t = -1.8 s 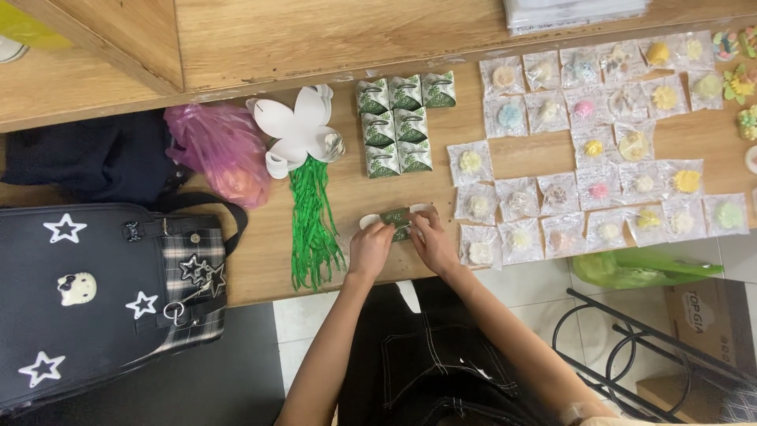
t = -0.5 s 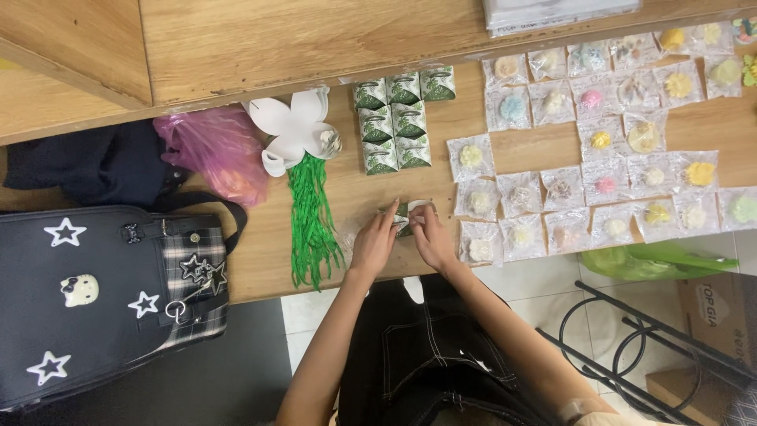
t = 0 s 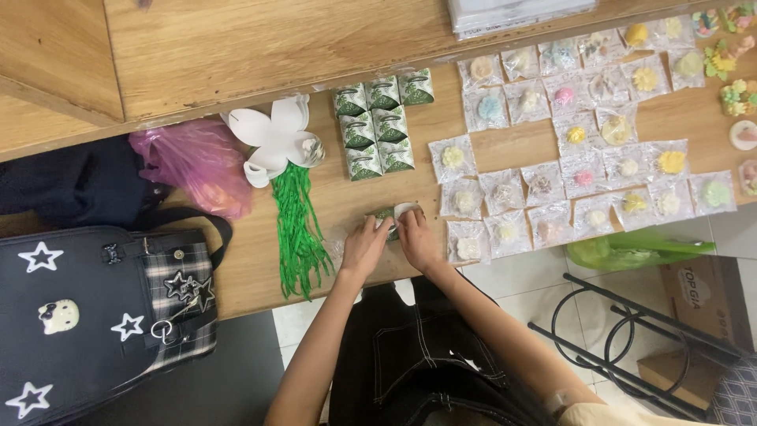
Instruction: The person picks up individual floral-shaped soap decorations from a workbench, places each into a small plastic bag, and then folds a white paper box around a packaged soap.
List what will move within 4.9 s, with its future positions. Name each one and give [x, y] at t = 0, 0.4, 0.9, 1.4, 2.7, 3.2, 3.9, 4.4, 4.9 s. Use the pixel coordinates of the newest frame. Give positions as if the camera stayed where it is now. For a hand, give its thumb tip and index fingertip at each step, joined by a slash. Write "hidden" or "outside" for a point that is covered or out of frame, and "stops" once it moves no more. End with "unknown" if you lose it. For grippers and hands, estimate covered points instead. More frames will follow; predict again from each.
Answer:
green leaf-patterned paper box: [392, 220] [393, 222] [390, 227] [372, 225] [377, 239] [382, 237] [396, 240] [397, 238] [403, 236]
left hand: [385, 233]/[388, 222] [378, 231]/[386, 222] [376, 229]/[390, 218] [355, 251]/[346, 243] [364, 247]/[358, 228] [367, 247]/[361, 227] [387, 249]/[383, 230] [394, 253]/[388, 229] [401, 245]/[397, 225]
right hand: [397, 223]/[402, 219] [401, 226]/[401, 219] [410, 218]/[409, 206] [382, 230]/[370, 224] [385, 244]/[381, 237] [394, 241]/[390, 231] [403, 245]/[399, 237] [409, 234]/[409, 229] [412, 235]/[414, 235]

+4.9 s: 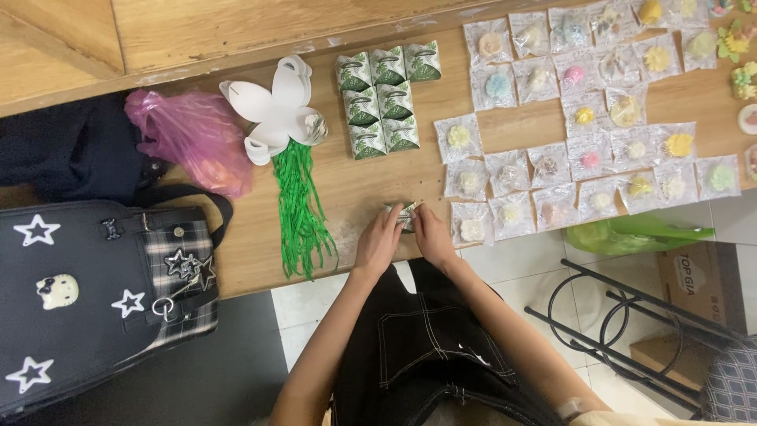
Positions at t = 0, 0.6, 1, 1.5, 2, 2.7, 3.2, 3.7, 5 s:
green leaf-patterned paper box: [405, 217] [405, 220] [411, 218] [463, 104] hidden hidden hidden hidden [448, 58]
bagged pale yellow flower soap: [458, 136] [458, 136] [458, 136] [458, 136] [458, 136] [447, 131] [466, 119] [512, 120] [558, 88]
bagged cream round flower soap: [467, 180] [467, 180] [467, 180] [467, 180] [467, 180] [467, 180] [467, 180] [467, 180] [465, 159]
left hand: [403, 226]/[399, 205] [393, 226]/[405, 216] [393, 220]/[410, 211] [443, 104]/[450, 98] [439, 68]/[432, 78] [447, 128]/[431, 121] [467, 132]/[461, 125] [508, 110]/[506, 116] [459, 163]/[439, 146]
right hand: [414, 216]/[416, 215] [416, 220]/[420, 219] [427, 219]/[432, 220] [479, 194]/[483, 193] [496, 139]/[504, 136] [474, 130]/[489, 113] [493, 123]/[498, 119] [543, 125]/[546, 110] [530, 165]/[529, 151]

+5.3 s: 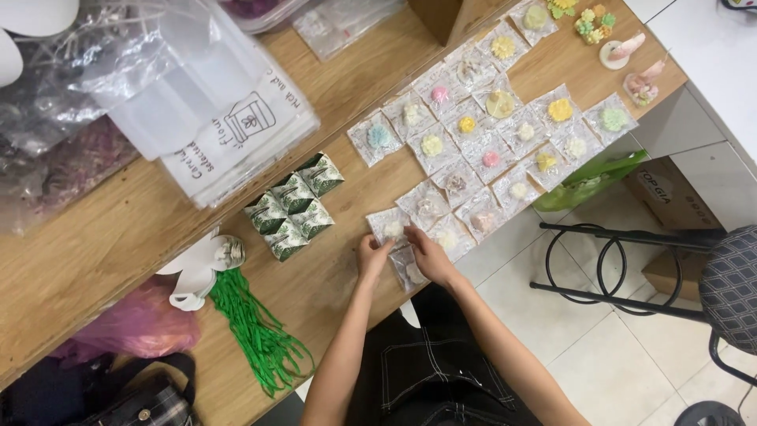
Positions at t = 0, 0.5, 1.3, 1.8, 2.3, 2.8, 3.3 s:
bagged cream round flower soap: [392, 230] [368, 220] [395, 154] [392, 174] stops
bagged white flat flower soap: [412, 271] [412, 271] [412, 271] [410, 266] [397, 282] [465, 264] [552, 227]
left hand: [393, 239]/[382, 237] [369, 224]/[365, 220] [388, 170]/[358, 170] [394, 266]/[390, 259] [406, 289]/[386, 274] [464, 274]/[452, 257] [542, 234]/[529, 221]
right hand: [414, 246]/[406, 227] [419, 233]/[409, 216] [445, 199]/[440, 187] [428, 260]/[429, 254] [417, 288]/[416, 276] [480, 268]/[474, 249] [569, 243]/[557, 230]

